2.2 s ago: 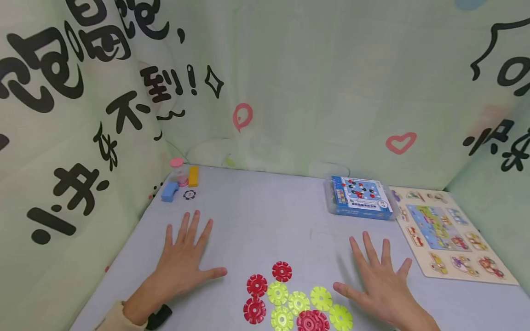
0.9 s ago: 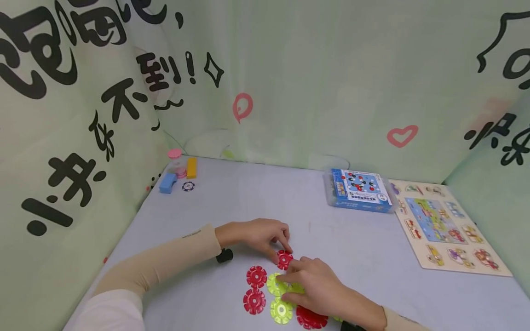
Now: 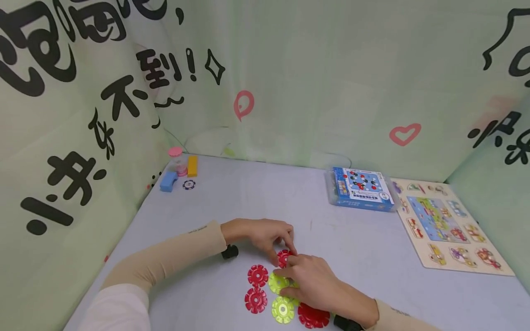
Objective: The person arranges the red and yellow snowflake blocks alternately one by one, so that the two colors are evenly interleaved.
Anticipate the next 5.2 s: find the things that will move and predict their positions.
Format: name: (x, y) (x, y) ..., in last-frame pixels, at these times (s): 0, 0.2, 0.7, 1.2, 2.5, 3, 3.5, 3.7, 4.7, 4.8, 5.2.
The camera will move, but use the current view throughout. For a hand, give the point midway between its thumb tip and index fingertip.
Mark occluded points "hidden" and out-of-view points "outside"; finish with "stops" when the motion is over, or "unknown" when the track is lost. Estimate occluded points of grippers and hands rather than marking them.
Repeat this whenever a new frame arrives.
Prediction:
red snowflake block: (285, 258) (285, 258) (284, 257) (282, 252) (210, 205) (210, 205) (210, 204) (210, 205) (214, 203) stops
yellow snowflake block: (278, 282) (278, 282) (278, 282) (278, 282) (279, 272) (243, 209) (225, 205) stops
left hand: (295, 259) (295, 259) (293, 258) (290, 253) (220, 206) (219, 205) (221, 205) (220, 204) (235, 207) stops
right hand: (283, 283) (283, 283) (284, 285) (284, 284) (281, 273) (250, 211) (232, 206) (231, 206) (263, 270) (263, 270) (261, 275)

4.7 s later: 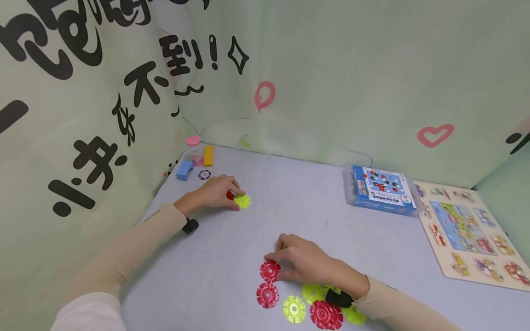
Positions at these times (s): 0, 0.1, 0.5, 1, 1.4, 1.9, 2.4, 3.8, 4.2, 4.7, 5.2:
red snowflake block: (270, 270) (270, 271) (270, 272) (276, 270) (277, 262) (259, 201) (259, 204) (264, 204) stops
yellow snowflake block: (313, 292) (313, 292) (313, 292) (313, 292) (313, 292) (313, 292) (313, 292) (315, 288) (312, 285) (308, 267) (280, 209)
right hand: (277, 266) (277, 266) (275, 271) (280, 270) (282, 260) (266, 202) (269, 205) (312, 288) (311, 287) (307, 264) (284, 208)

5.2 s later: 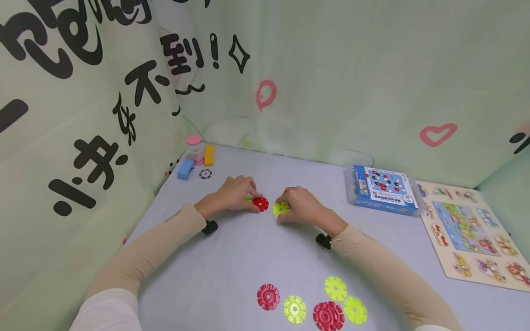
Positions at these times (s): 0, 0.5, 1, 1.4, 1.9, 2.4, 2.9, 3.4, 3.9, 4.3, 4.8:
red snowflake block: (325, 315) (325, 315) (325, 315) (325, 315) (320, 314) (320, 314) (313, 241) (297, 211) stops
left hand: (269, 202) (269, 203) (280, 205) (287, 209) (287, 210) (287, 209) (287, 209) (287, 210) (287, 210) (302, 213) (304, 214)
right hand: (285, 207) (282, 208) (312, 256) (329, 315) (320, 315) (315, 314) (314, 243) (298, 213) (298, 214) (325, 269) (335, 285)

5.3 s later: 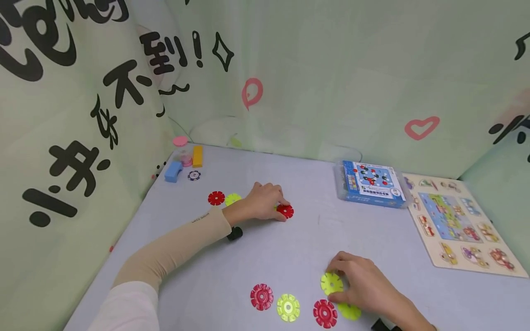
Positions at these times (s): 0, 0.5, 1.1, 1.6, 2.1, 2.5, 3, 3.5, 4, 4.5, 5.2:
yellow snowflake block: (332, 283) (326, 266) (303, 213) (304, 214) (303, 215) (303, 215) (303, 215) (303, 215) (303, 215) (303, 215) hidden
red snowflake block: (325, 314) (325, 314) (325, 314) (325, 314) (325, 314) (326, 312) (325, 314) (326, 294) (322, 215) stops
left hand: (295, 212) (294, 212) (294, 212) (294, 212) (304, 213) (309, 214) (309, 214) (309, 214) (308, 214) (309, 214) (328, 218)
right hand: (329, 285) (325, 264) (305, 214) (306, 216) (317, 294) (323, 312) (318, 318) (321, 290) (323, 216) (326, 222) (351, 308)

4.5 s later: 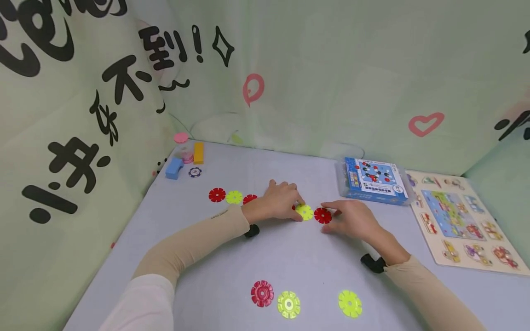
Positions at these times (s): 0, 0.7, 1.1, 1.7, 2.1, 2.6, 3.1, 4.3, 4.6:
yellow snowflake block: (349, 303) (351, 305) (350, 302) (342, 218) stops
red snowflake block: (263, 293) (263, 293) (263, 293) (263, 293) (263, 293) (263, 293) (262, 293) (320, 257) (366, 225)
left hand: (310, 212) (329, 216) (329, 216) stops
right hand: (327, 220) (351, 306) (348, 301) (346, 220) (345, 219) (308, 264) (267, 290) (323, 258) (367, 226)

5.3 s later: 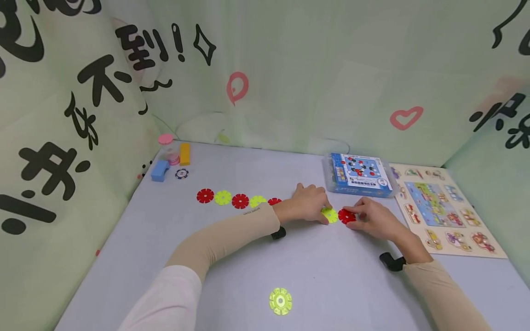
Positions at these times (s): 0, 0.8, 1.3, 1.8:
yellow snowflake block: (280, 301) (280, 303) (286, 306) (328, 269)
right hand: (351, 217) (280, 307) (286, 310) (321, 275)

